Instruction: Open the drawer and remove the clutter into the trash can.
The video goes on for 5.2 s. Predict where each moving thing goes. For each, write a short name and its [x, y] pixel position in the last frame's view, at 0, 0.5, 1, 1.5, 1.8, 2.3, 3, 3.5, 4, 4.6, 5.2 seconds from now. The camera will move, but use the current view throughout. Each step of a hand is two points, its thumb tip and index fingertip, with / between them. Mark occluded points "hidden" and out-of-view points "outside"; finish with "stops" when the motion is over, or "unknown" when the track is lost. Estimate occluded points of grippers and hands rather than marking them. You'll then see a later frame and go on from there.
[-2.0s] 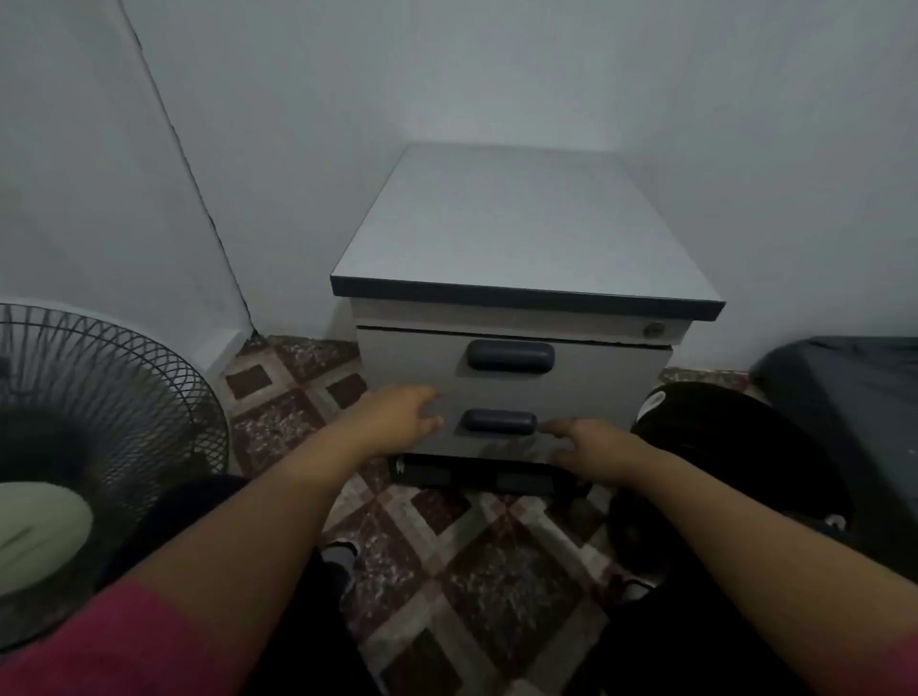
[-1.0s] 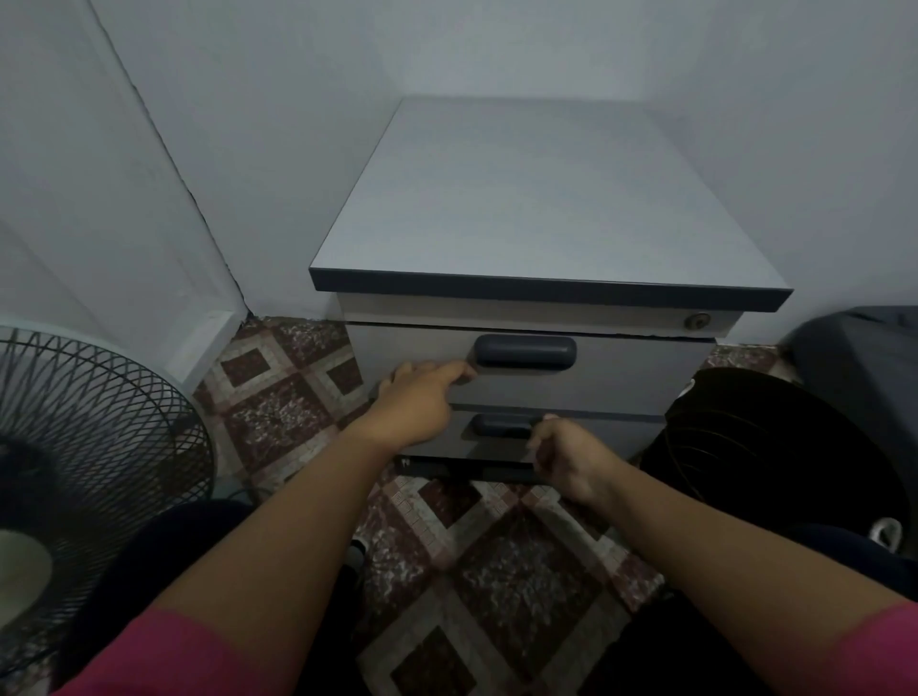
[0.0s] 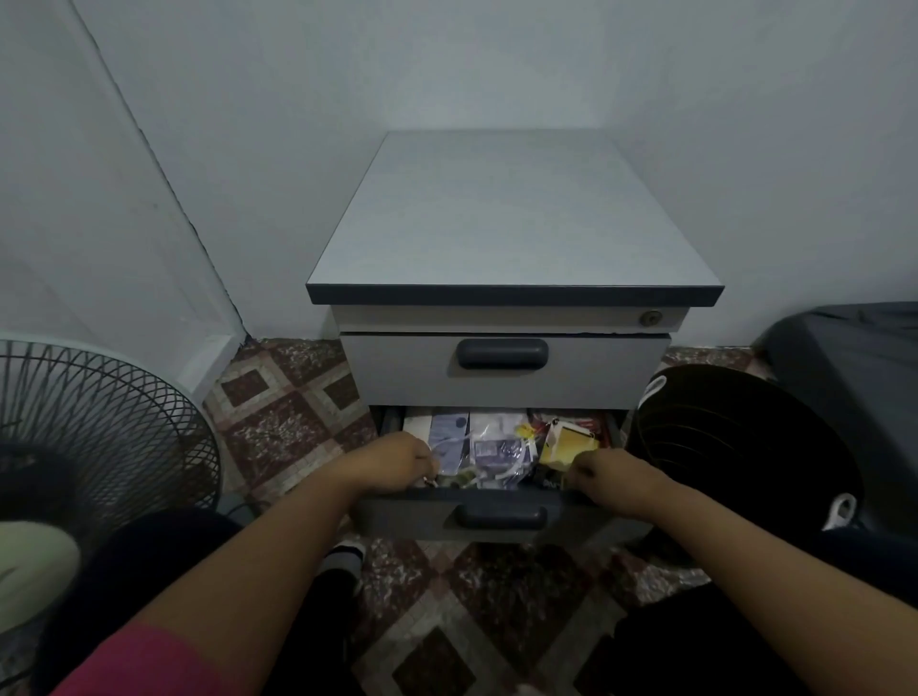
lower grey drawer with dark handle: [501, 514] [501, 559] [497, 630] [497, 661] [503, 669] stops
clear red-edged wrapper with yellow card: hidden hidden [468, 451] [468, 451] [468, 451] [470, 458] [469, 479] [457, 486] [462, 482] [580, 490] [721, 464]
white and purple packet: [501, 445] [501, 445] [501, 445] [501, 445] [501, 445] [501, 445] [506, 564] [511, 571] [529, 552] [719, 442] [784, 429]
left hand: [437, 461]/[429, 481] [431, 518]/[418, 529] [428, 574]/[416, 597] [432, 603]/[421, 619] [435, 452]/[439, 436] [464, 457]/[467, 423] [484, 473]/[436, 448] [474, 483]/[418, 442] [452, 462]/[450, 461] [560, 458]/[569, 458] [709, 422]/[692, 433]
right hand: [568, 471]/[578, 483] [574, 525]/[579, 531] [588, 608]/[589, 601] [582, 622]/[578, 613] [561, 485]/[559, 483] [557, 510]/[569, 475] [516, 529]/[535, 494] [519, 540]/[528, 513] [531, 514]/[542, 495] [720, 414]/[731, 404] [755, 410]/[763, 412]

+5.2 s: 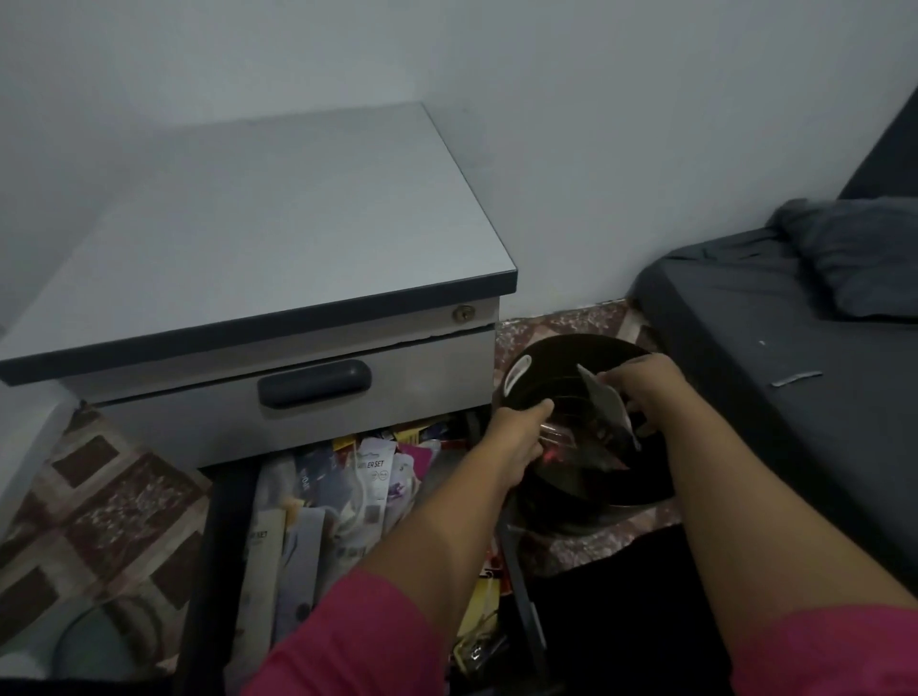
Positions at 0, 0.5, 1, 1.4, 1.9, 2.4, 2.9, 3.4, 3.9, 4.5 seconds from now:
clear white-rimmed shaped pouch: [370, 657] [370, 657] [370, 657] [370, 657] [378, 660] [378, 651] [365, 587] [370, 577] [542, 464] hidden
yellow and clear blister packaging: [480, 614] [480, 614] [480, 614] [480, 614] [462, 607] [456, 617] [447, 574] [455, 500] [590, 417] hidden
left hand: [555, 404]/[547, 415] [456, 462]/[459, 456] [370, 507]/[381, 496] [343, 531]/[354, 520] [372, 608]/[378, 591] [354, 662]/[366, 622] [340, 587]/[343, 568] [335, 548]/[342, 543] [512, 455]/[519, 440] [381, 477]/[391, 458]
right hand: [597, 380]/[608, 379] [532, 489]/[534, 478] [556, 506]/[550, 487] [544, 505]/[539, 482] [429, 589]/[435, 568] [468, 640]/[460, 605] [460, 596]/[448, 562] [468, 501]/[468, 466] [582, 416]/[614, 407] [484, 444]/[483, 447]

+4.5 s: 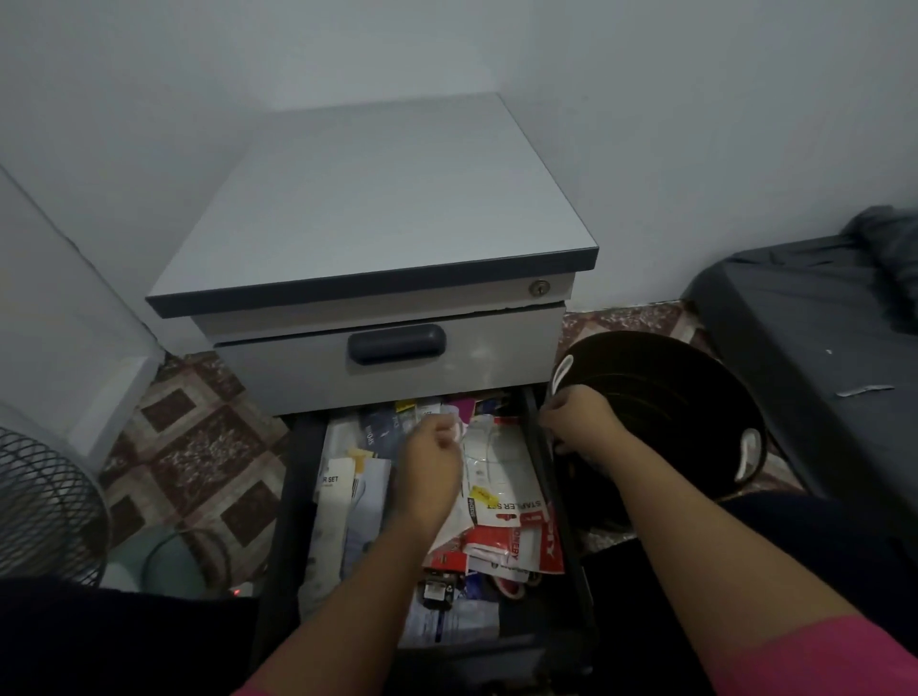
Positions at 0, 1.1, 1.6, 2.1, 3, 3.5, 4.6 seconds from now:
cream and lavender packaging cards: [346, 528] [385, 543] [386, 545] [386, 550] [454, 506] [619, 438] [609, 458]
clear blister pack with dark blue insert: [384, 433] [414, 435] [427, 439] [431, 439] [557, 433] [669, 398] [623, 450]
white barcode card with pink packaging: [438, 419] [438, 419] [438, 419] [438, 419] [438, 419] [438, 419] [423, 470]
left hand: [446, 437]/[455, 421] [407, 481]/[365, 462] [399, 508]/[367, 459] [393, 514]/[375, 481] [413, 471]/[419, 459] [578, 410]/[575, 411] [400, 479]/[388, 459]
right hand: [543, 417]/[541, 421] [452, 463]/[454, 465] [462, 452]/[491, 428] [445, 457]/[457, 459] [595, 408]/[589, 417] [683, 400]/[682, 406] [490, 472]/[506, 465]

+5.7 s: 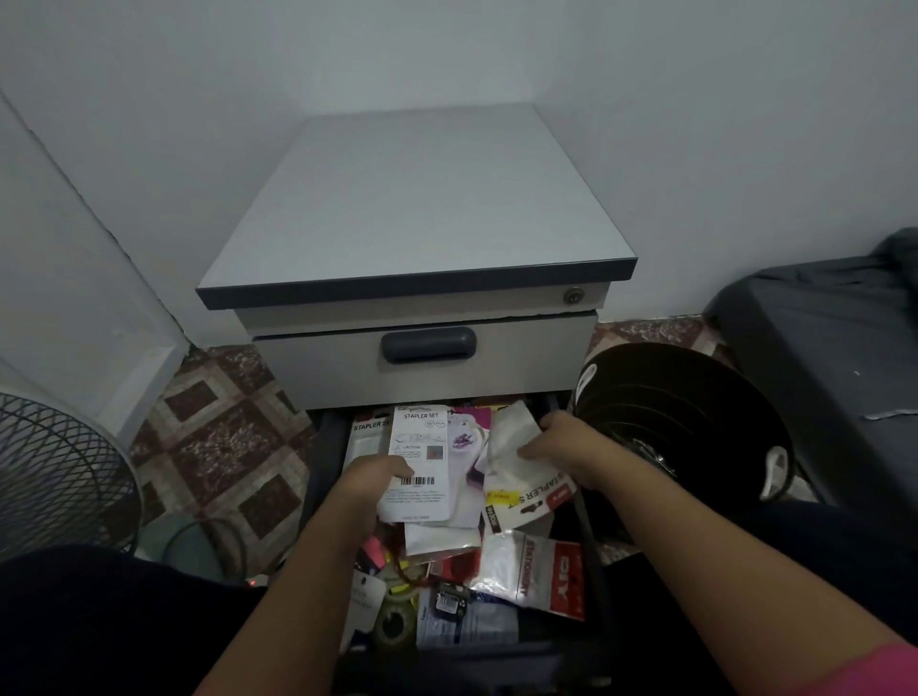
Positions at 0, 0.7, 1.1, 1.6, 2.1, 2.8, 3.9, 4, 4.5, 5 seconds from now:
white barcode card with pink packaging: [426, 468] [614, 441] [644, 460] [629, 456] [613, 452] [613, 452] hidden hidden hidden hidden
white stapler set blister pack: [522, 468] [716, 421] [695, 448] [675, 452] [675, 452] [675, 452] [675, 452] [675, 452] [675, 452] hidden
pink and white stapler set blister pack: [367, 442] [367, 442] [367, 442] [367, 442] [378, 457] [403, 460] [403, 456] [412, 461] [560, 470] [635, 446]
white, purple and red plastic wrappers: hidden [465, 473] [465, 473] [465, 473] [458, 483] [478, 460] [511, 443] [535, 441] [673, 424] [694, 462]
left hand: [409, 480]/[416, 473] [596, 446]/[602, 434] [604, 428]/[607, 430] [433, 446]/[435, 435] [425, 490]/[425, 474] [403, 481]/[372, 446] [385, 454]/[370, 464] [388, 457]/[377, 463] [547, 463]/[528, 453] [587, 425]/[581, 413]
right hand: [518, 452]/[536, 432] [697, 392]/[711, 398] [661, 389]/[682, 393] [547, 439]/[548, 446] [475, 485]/[491, 472] [492, 437]/[491, 429] [526, 417]/[524, 412] [547, 414]/[545, 414] [678, 398]/[679, 387] [652, 398]/[661, 402]

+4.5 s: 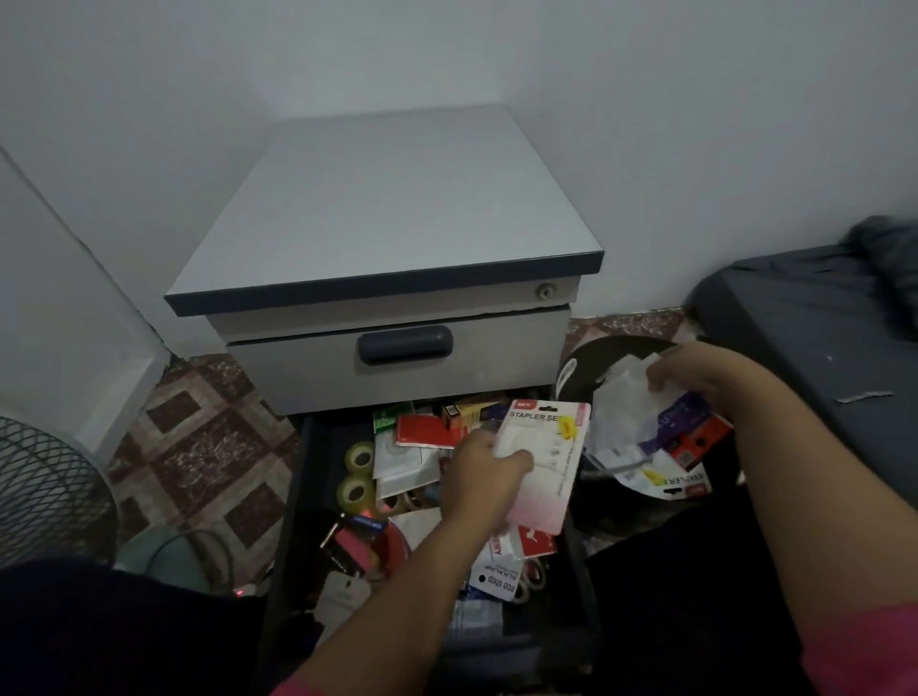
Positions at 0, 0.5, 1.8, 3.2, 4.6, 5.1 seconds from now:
pink and white stapler set blister pack: [541, 464] [616, 437] [608, 439] stops
white, purple and red plastic wrappers: [650, 413] [673, 448] stops
clear DIY stationery wrapper with red and blue ends: [480, 538] [480, 538] [480, 538] [467, 616] [466, 584] [464, 583]
narrow red DIY packet: [432, 432] [432, 432] [435, 442] [450, 517] [442, 507] [433, 499]
white packet with QR code and green label: [406, 462] [406, 462] [406, 462] [406, 462] [397, 575] [394, 573]
left hand: [527, 457]/[508, 448] [567, 418]/[561, 406] [426, 415]/[420, 424] [420, 541]/[367, 483] [410, 553]/[413, 478] [412, 537]/[395, 493]
right hand: [652, 387]/[654, 377] [629, 388]/[638, 393] [443, 411]/[452, 407] [517, 600]/[492, 560] [508, 530]/[498, 518] [508, 529]/[489, 519]

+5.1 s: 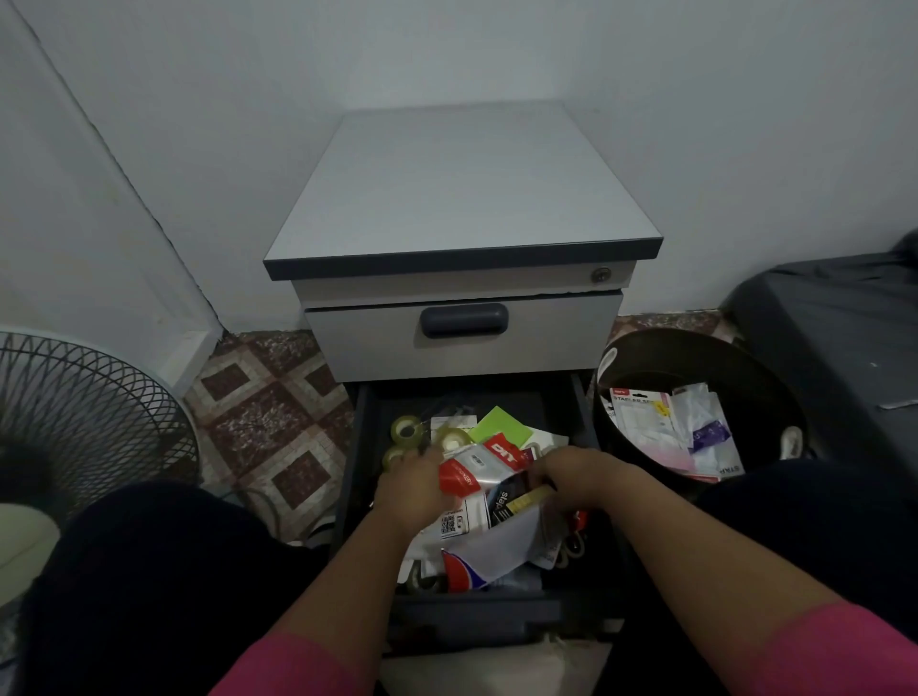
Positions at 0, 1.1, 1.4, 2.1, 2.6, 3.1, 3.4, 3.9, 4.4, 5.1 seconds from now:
clear DIY stationery wrapper with red and blue ends: [505, 547] [501, 549] [502, 550] [528, 425] [689, 400] [693, 412] [687, 416] stops
narrow red DIY packet: [479, 466] [443, 449] [417, 458] [430, 444] [553, 443] [648, 407] stops
white packet with QR code and green label: [442, 531] [440, 519] [442, 518] [434, 532] [463, 527] [453, 467] [453, 467] [438, 518] [440, 517] [457, 492]
black stapler box with purple packaging and tag: [516, 498] [519, 500] [518, 502] [522, 526] [522, 526] [522, 526] [522, 526] [522, 526] [514, 522] [531, 492]
left hand: [459, 499]/[443, 460] [436, 456]/[429, 448] [402, 465]/[396, 464] [431, 447]/[431, 439] [552, 446]/[554, 432] [628, 392]/[627, 389] [530, 425]/[536, 428] [434, 505]/[430, 453] [450, 508]/[428, 470] [433, 485]/[430, 472]
right hand: [551, 498]/[532, 489] [547, 498]/[533, 492] [548, 499]/[534, 494] [563, 435]/[555, 442] [728, 411]/[727, 415] [709, 375]/[735, 380] [664, 385]/[688, 378] [553, 468]/[566, 469] [522, 499]/[528, 486] [525, 469]/[526, 463]

